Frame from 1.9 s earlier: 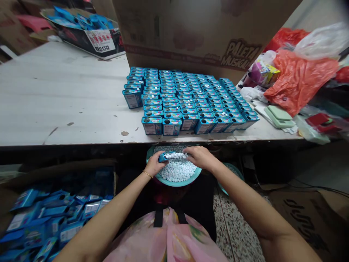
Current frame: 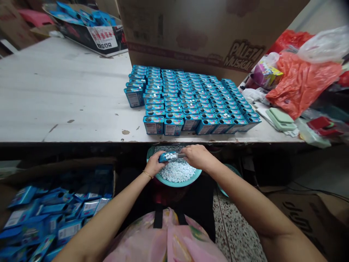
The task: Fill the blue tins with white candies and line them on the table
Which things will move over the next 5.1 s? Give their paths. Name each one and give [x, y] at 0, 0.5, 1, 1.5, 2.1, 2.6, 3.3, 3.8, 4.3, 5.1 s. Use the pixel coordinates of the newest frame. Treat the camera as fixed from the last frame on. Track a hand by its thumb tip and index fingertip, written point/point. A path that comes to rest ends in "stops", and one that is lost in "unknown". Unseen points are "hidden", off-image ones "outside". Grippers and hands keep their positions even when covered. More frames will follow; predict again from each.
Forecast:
narrow metal scoop: [176, 155] [188, 155] [179, 162] [182, 155] [177, 155] [192, 161] [183, 170] [181, 172] [180, 174] [179, 167]
blue candy tin: [165, 157] [166, 156] [168, 157] [164, 157] [163, 159] [130, 121] [135, 103] stops
blue candy tin: hidden hidden hidden hidden hidden hidden hidden hidden [38, 223] [102, 189]
left hand: [167, 162]/[166, 153] [168, 161]/[165, 152] [169, 158]/[167, 153] [167, 162]/[165, 154] [168, 164]/[166, 155] [132, 123]/[129, 117] [54, 181]/[44, 183] [51, 226]/[27, 227] [45, 220]/[42, 218] unknown
right hand: [185, 157]/[184, 155] [198, 160]/[194, 156] [180, 164]/[178, 159] [191, 160]/[187, 154] [189, 157]/[187, 156] [202, 167]/[199, 163] [189, 177]/[189, 173] unknown

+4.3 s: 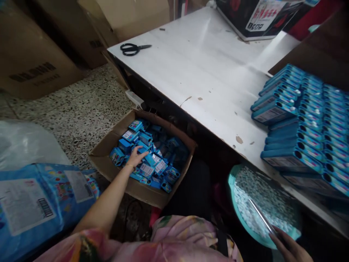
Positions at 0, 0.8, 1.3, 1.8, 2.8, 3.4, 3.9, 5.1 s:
narrow metal scoop: [262, 217] [264, 208] [265, 203] [313, 220] [269, 203] [315, 222] [327, 226] [311, 220]
blue candy tin: [143, 151] [196, 169] [254, 190] [266, 188] [262, 191] stops

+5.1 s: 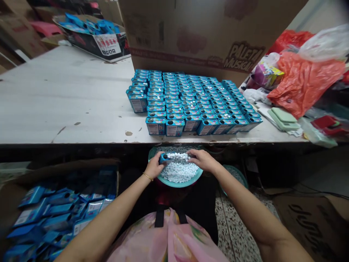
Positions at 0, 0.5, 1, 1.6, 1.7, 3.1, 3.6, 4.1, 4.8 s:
narrow metal scoop: [179, 156] [179, 155] [183, 162] [182, 156] [183, 155] [192, 163] [188, 170] hidden hidden
blue candy tin: [164, 158] [167, 158] [167, 160] [158, 156] [161, 156] [131, 128] [139, 110] stops
left hand: [166, 164]/[165, 154] [167, 164]/[169, 154] [169, 160]/[165, 154] [159, 161]/[156, 152] [162, 162]/[159, 153] [132, 132]/[126, 122] [77, 143]/[62, 140] [87, 227]/[85, 222] [95, 202]/[94, 193]
right hand: [190, 161]/[187, 155] [187, 158]/[187, 155] [187, 165]/[186, 163] [190, 162]/[189, 157] [192, 161]/[190, 156] [200, 166]/[197, 163] [195, 177]/[194, 172] unknown

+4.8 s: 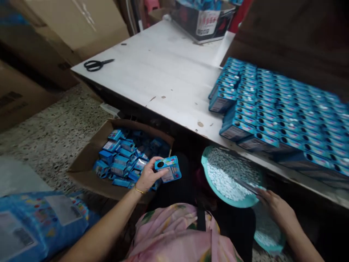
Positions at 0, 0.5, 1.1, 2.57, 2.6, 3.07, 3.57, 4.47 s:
narrow metal scoop: hidden [234, 175] [253, 174] [254, 172] [252, 171] [257, 172] [233, 170] [253, 173]
blue candy tin: [168, 169] [214, 160] [232, 165] [228, 161] [228, 161] [230, 164] stops
left hand: [165, 169]/[162, 160] [215, 167]/[212, 156] [232, 171]/[235, 162] [229, 167]/[228, 157] [230, 168]/[229, 158] [233, 170]/[233, 161] [233, 162]/[226, 156] [231, 170]/[233, 162]

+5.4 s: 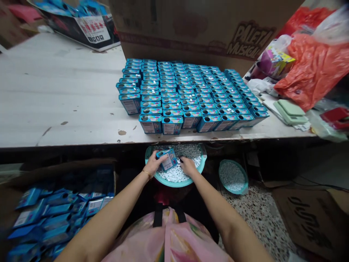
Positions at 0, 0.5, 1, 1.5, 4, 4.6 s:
narrow metal scoop: [179, 161] [183, 154] [176, 158] [183, 158] [185, 170] [180, 160]
blue candy tin: [167, 159] [159, 156] [167, 157] [166, 160] [130, 111] [130, 111]
blue candy tin: hidden hidden hidden hidden [92, 181] [142, 169]
left hand: [167, 155]/[164, 151] [161, 162]/[159, 153] [168, 164]/[168, 154] [166, 166]/[168, 156] [88, 192]/[83, 177] [141, 173]/[138, 163]
right hand: [180, 162]/[179, 159] [191, 161]/[189, 155] [186, 162]/[184, 157] [193, 163]/[190, 157] [195, 174]/[193, 170] [180, 163]/[179, 159]

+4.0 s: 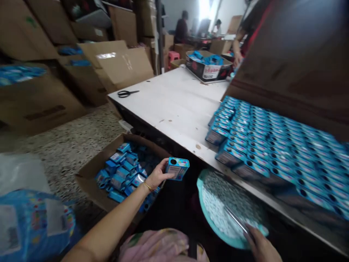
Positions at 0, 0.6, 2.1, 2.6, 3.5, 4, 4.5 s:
narrow metal scoop: [237, 220] [234, 204] [232, 204] [248, 205] [249, 202] [236, 205] [242, 202]
blue candy tin: [177, 168] [205, 184] [227, 193] [222, 184] [227, 192] [223, 190] [217, 181]
left hand: [174, 174]/[173, 161] [205, 188]/[203, 176] [229, 194]/[223, 184] [220, 191]/[220, 179] [223, 197]/[231, 189] [225, 191]/[220, 181] [218, 186]/[216, 174]
right hand: [252, 238]/[247, 230] [233, 207]/[232, 201] [233, 206]/[232, 202] [259, 221]/[255, 210] [261, 218]/[258, 214] [241, 214]/[239, 209] [250, 217]/[248, 209]

